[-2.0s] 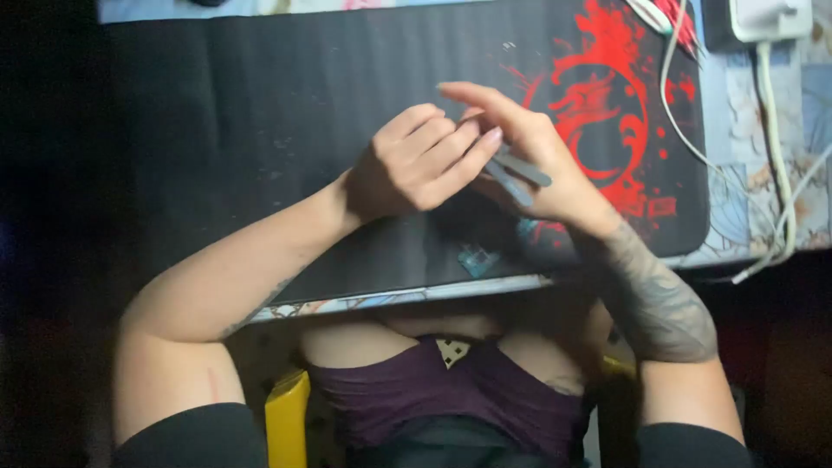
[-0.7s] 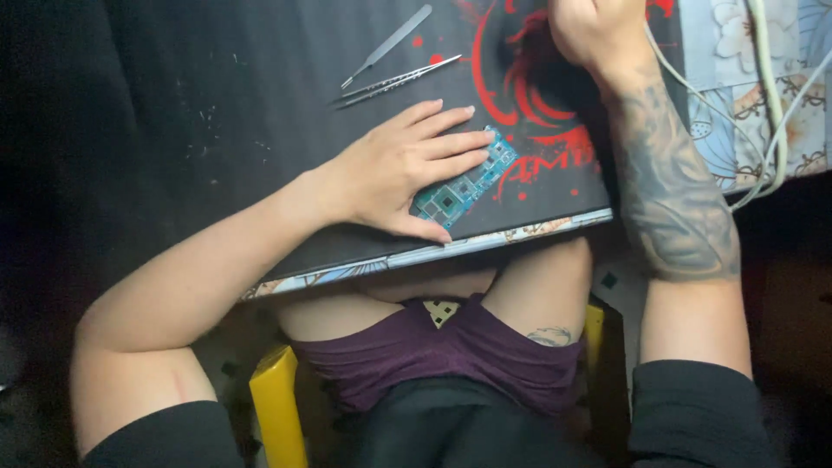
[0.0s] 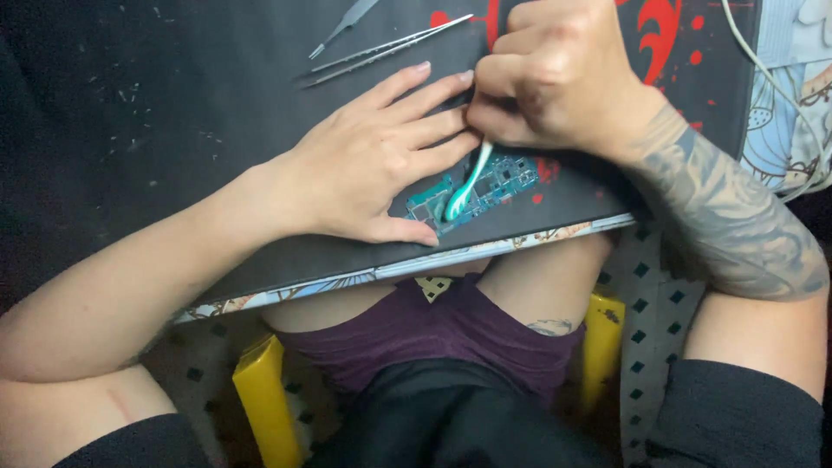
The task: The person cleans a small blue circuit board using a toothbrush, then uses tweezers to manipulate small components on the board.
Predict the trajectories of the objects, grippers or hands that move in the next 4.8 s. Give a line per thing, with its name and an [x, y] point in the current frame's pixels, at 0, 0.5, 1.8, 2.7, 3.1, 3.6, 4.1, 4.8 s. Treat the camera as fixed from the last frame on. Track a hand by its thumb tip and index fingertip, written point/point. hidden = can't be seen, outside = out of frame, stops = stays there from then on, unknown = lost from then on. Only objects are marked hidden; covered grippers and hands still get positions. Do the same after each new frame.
small blue circuit board: [473, 192] [477, 186] [484, 198] [503, 196] stops
teal and white toothbrush: [494, 124] [522, 111] [575, 66] [554, 106] [567, 96] [553, 104] [576, 90] [580, 88]
left hand: [437, 245]/[474, 141] [437, 245]/[483, 132] [437, 234]/[485, 167] [461, 235]/[486, 200] stops
right hand: [467, 83]/[526, 97] [499, 77]/[552, 88] [539, 27]/[554, 53] [505, 83]/[518, 91] [503, 65]/[527, 70] [497, 83]/[531, 82] [501, 79]/[535, 83] [505, 81]/[532, 81]

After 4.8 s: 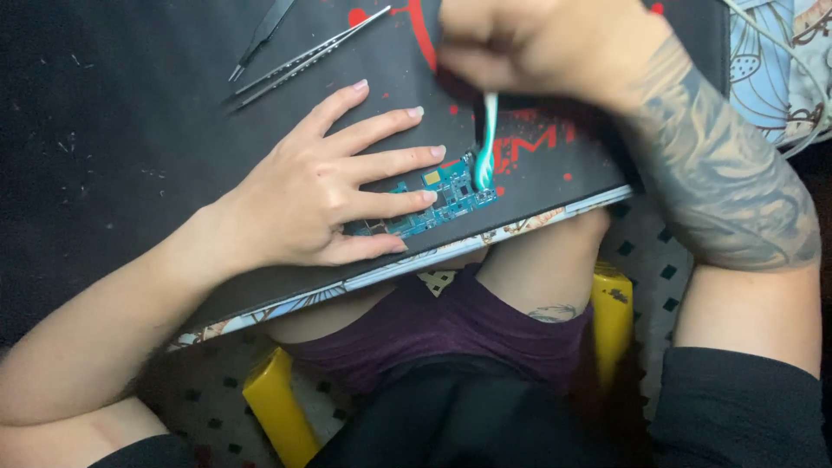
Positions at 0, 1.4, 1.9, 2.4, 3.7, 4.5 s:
teal and white toothbrush: [491, 78] [452, 96] [493, 78] [457, 87] [483, 101] [429, 126]
left hand: [408, 245]/[431, 204] [408, 253]/[421, 208] [407, 261]/[430, 178] [410, 264]/[420, 167] [410, 268]/[410, 99] [390, 266]/[395, 90]
right hand: [438, 73]/[466, 69] [381, 78]/[453, 98] [430, 52]/[497, 60] [414, 53]/[470, 65] [437, 82]/[473, 81] [377, 92]/[448, 102]

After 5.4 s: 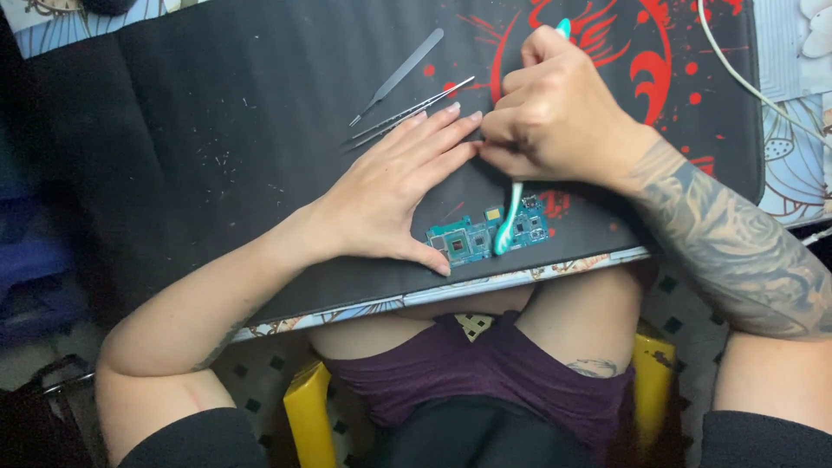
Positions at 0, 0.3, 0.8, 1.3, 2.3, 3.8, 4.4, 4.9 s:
small blue circuit board: [487, 234] [488, 234] [491, 232] [496, 229] [482, 237] [485, 237] [479, 221] [431, 177]
teal and white toothbrush: [526, 146] [526, 144] [503, 163] [521, 161] [499, 166] [576, 93] [580, 72] [560, 91]
left hand: [451, 282]/[476, 144] [452, 282]/[477, 142] [456, 279]/[471, 150] [459, 277]/[479, 139] [450, 281]/[463, 141] [460, 255]/[485, 178] [480, 246]/[487, 243] [450, 217]/[452, 154]
right hand: [475, 128]/[515, 140] [481, 129]/[531, 137] [466, 130]/[502, 149] [484, 139]/[504, 148] [453, 132]/[498, 149] [557, 45]/[596, 70] [558, 12]/[603, 54] [515, 52]/[572, 78]

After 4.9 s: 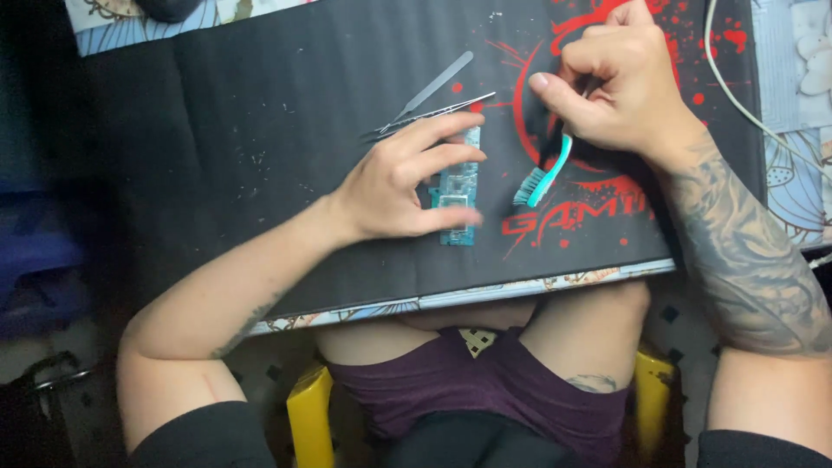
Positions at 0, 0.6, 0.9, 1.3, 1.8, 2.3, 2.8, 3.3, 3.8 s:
small blue circuit board: [458, 182] [468, 160] [470, 162] stops
teal and white toothbrush: [577, 110] [545, 118] [565, 86] [537, 131] [554, 101] [540, 115] [520, 152] [538, 120] [527, 148]
left hand: [473, 220]/[479, 161] [471, 233]/[478, 117] [469, 238]/[481, 121] [470, 237]/[482, 121] [470, 239]/[482, 123] [466, 245]/[477, 113] [462, 255]/[480, 114] [468, 242]/[480, 113] [469, 243]/[479, 113]
right hand: [538, 74]/[589, 98] [512, 75]/[561, 106] [540, 33]/[570, 69] [507, 112]/[532, 125] [528, 73]/[550, 93] [514, 84]/[542, 103] [491, 126]/[517, 146] [512, 81]/[539, 109] [499, 127]/[534, 138]

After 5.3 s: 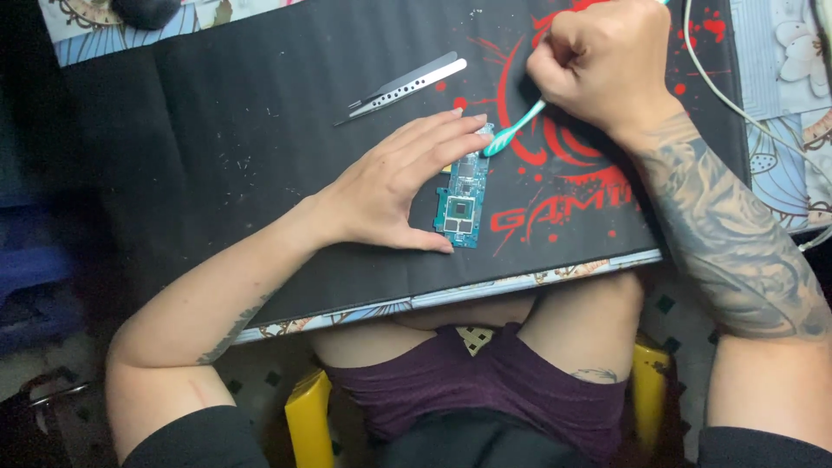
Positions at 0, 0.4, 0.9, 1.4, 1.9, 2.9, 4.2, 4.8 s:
teal and white toothbrush: [569, 81] [565, 85] [515, 163] [578, 75] [557, 94] [524, 112] [548, 97] [572, 74]
left hand: [461, 254]/[485, 139] [457, 254]/[482, 139] [461, 251]/[478, 145] [461, 247]/[477, 136] [460, 248]/[477, 128] [457, 249]/[473, 115] [459, 248]/[475, 120] [460, 247]/[477, 123]
right hand: [554, 48]/[574, 66] [540, 56]/[572, 74] [484, 139]/[517, 154] [554, 48]/[582, 65] [535, 60]/[563, 80] [498, 81]/[527, 96] [531, 71]/[555, 85] [546, 42]/[577, 68]

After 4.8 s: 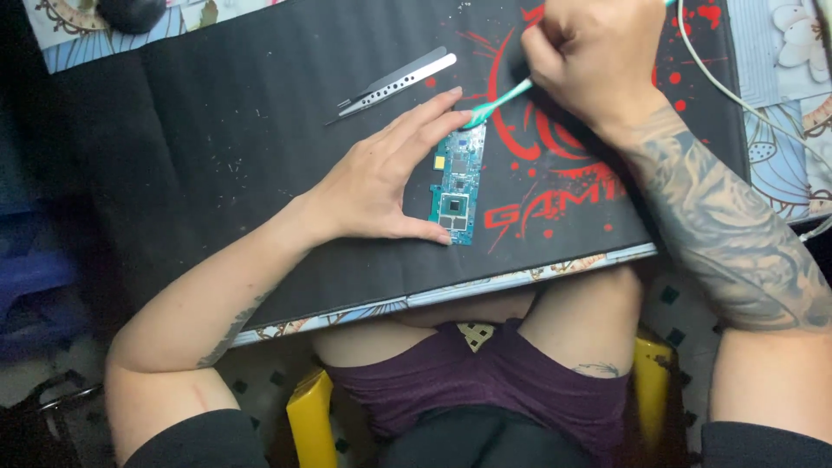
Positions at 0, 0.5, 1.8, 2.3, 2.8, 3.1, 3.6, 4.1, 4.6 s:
small blue circuit board: [459, 181] [458, 184] [459, 182] [459, 180] [460, 188] [452, 174] [436, 151] stops
teal and white toothbrush: [566, 65] [567, 67] [536, 108] [538, 122] [598, 18] [618, 29] stops
perforated silver tweezers: [395, 86] [395, 86] [395, 86] [395, 86] [395, 86] [395, 86] [420, 81] [419, 76] [433, 98]
left hand: [453, 244]/[466, 117] [454, 245]/[467, 119] [453, 247]/[463, 112] [453, 247]/[464, 114] [459, 254]/[494, 172] [438, 218]/[488, 171] [400, 100]/[402, 82] [375, 75]/[381, 82] [389, 90]/[381, 80]
right hand: [537, 33]/[568, 59] [546, 36]/[577, 57] [505, 84]/[533, 99] [507, 108]/[537, 111] [451, 64]/[463, 44] [430, 74]/[422, 48] [450, 50]/[465, 53] [458, 55]/[476, 25] [452, 107]/[452, 89]

